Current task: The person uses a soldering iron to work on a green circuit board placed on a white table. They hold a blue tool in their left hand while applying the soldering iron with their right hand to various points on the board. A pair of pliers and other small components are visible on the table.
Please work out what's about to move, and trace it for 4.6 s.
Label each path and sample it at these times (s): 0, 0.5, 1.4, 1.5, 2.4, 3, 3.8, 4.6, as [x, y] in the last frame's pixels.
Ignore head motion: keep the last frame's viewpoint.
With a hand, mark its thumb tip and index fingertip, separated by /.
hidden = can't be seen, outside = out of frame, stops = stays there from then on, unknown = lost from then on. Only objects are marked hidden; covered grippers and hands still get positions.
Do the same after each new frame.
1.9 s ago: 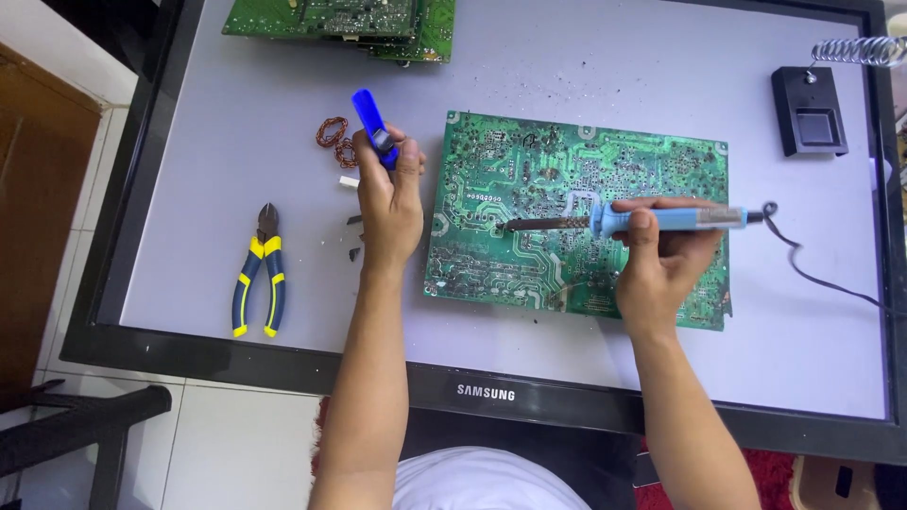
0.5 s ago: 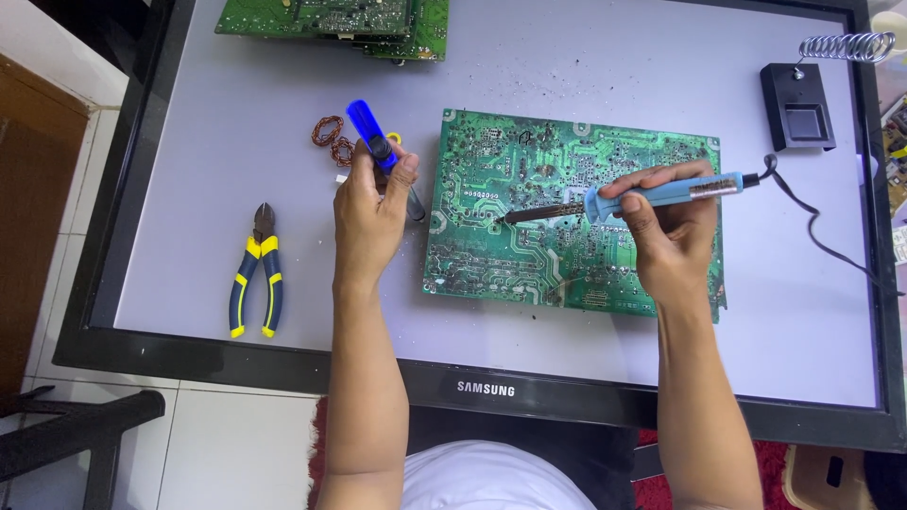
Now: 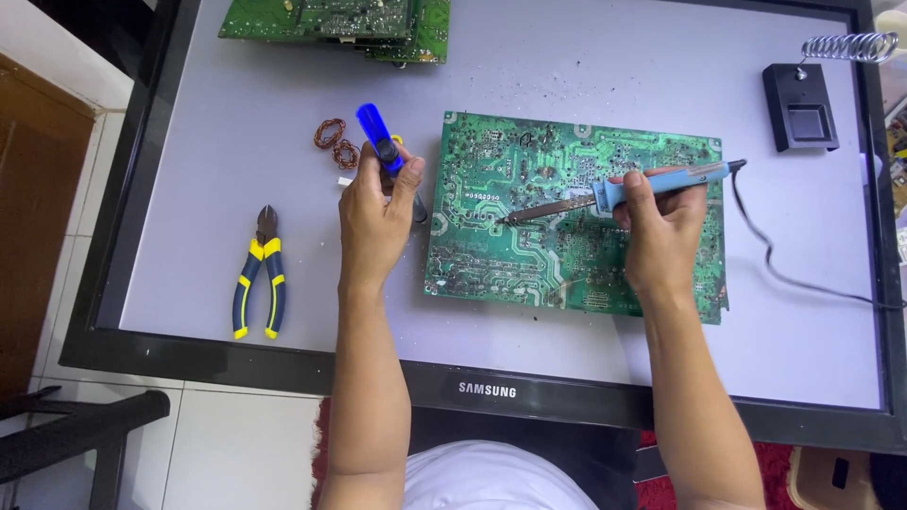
blue and grey desoldering pump: [391, 160] [388, 162] [388, 163] [391, 163] [390, 162] [390, 162] [344, 154] [413, 128]
left hand: [416, 154]/[406, 158] [412, 156]/[400, 159] [412, 156]/[400, 159] [414, 155]/[402, 158] [415, 157]/[402, 158] [415, 156]/[403, 158] [366, 144]/[363, 142] [444, 130]/[438, 122]
right hand: [632, 172]/[648, 174] [646, 171]/[661, 170] [654, 169]/[667, 168] [649, 171]/[660, 169] [638, 178]/[654, 175] [641, 179]/[659, 177] [627, 183]/[651, 179] [636, 171]/[651, 169]

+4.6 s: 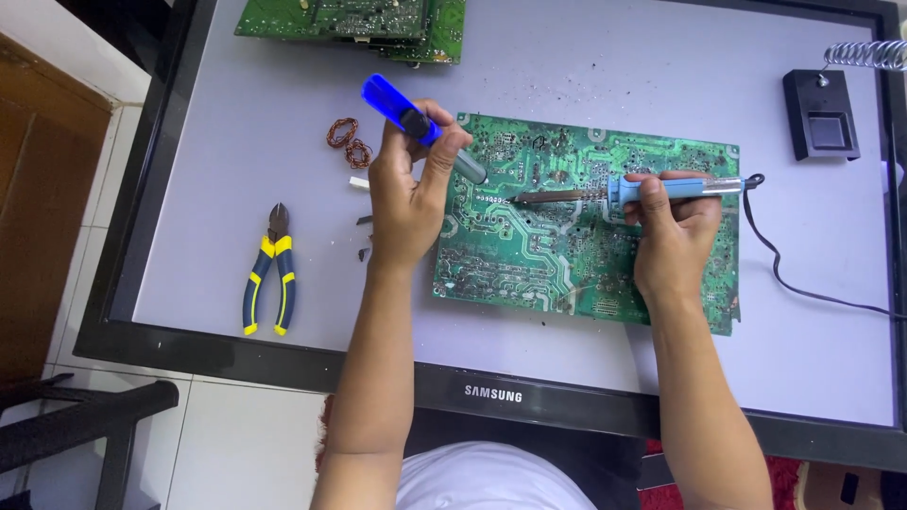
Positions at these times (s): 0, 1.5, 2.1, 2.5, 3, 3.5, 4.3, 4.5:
light blue soldering iron: [633, 191] [653, 192] [668, 187] [658, 190] [659, 190] [664, 196] [655, 200] [653, 213]
blue and grey desoldering pump: [425, 130] [485, 153] [393, 128] [410, 150] [419, 155] [409, 136] stops
left hand: [456, 133]/[450, 124] [512, 161]/[504, 150] [412, 121]/[410, 106] [379, 124]/[430, 145] [396, 119]/[439, 163] [399, 115]/[425, 121] [393, 118]/[431, 131] [398, 117]/[433, 132]
right hand: [650, 176]/[665, 173] [670, 184]/[690, 179] [690, 174]/[710, 173] [680, 173]/[698, 170] [683, 173]/[701, 172] [682, 182]/[708, 184] [670, 187]/[695, 187] [644, 197]/[690, 200]

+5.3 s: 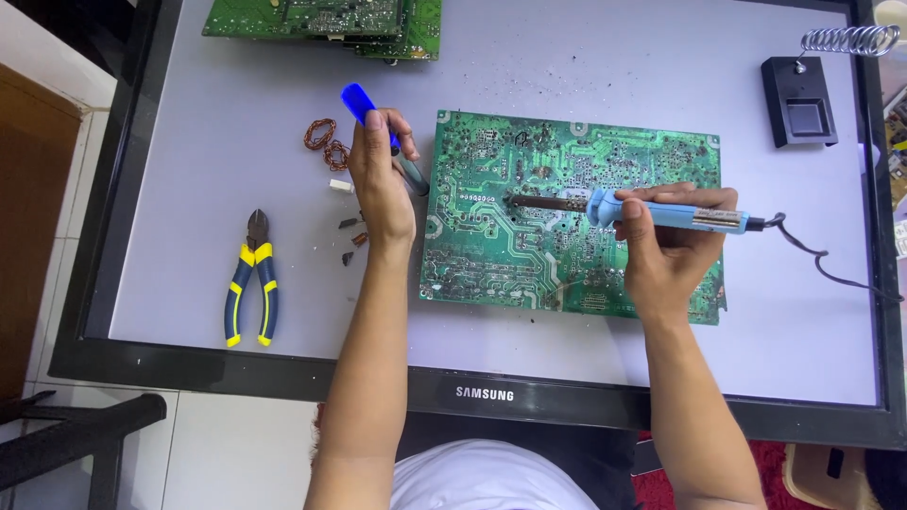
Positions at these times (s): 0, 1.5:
light blue soldering iron: [632, 211] [643, 190]
right hand: [631, 193]/[667, 196] [665, 173]/[685, 177]

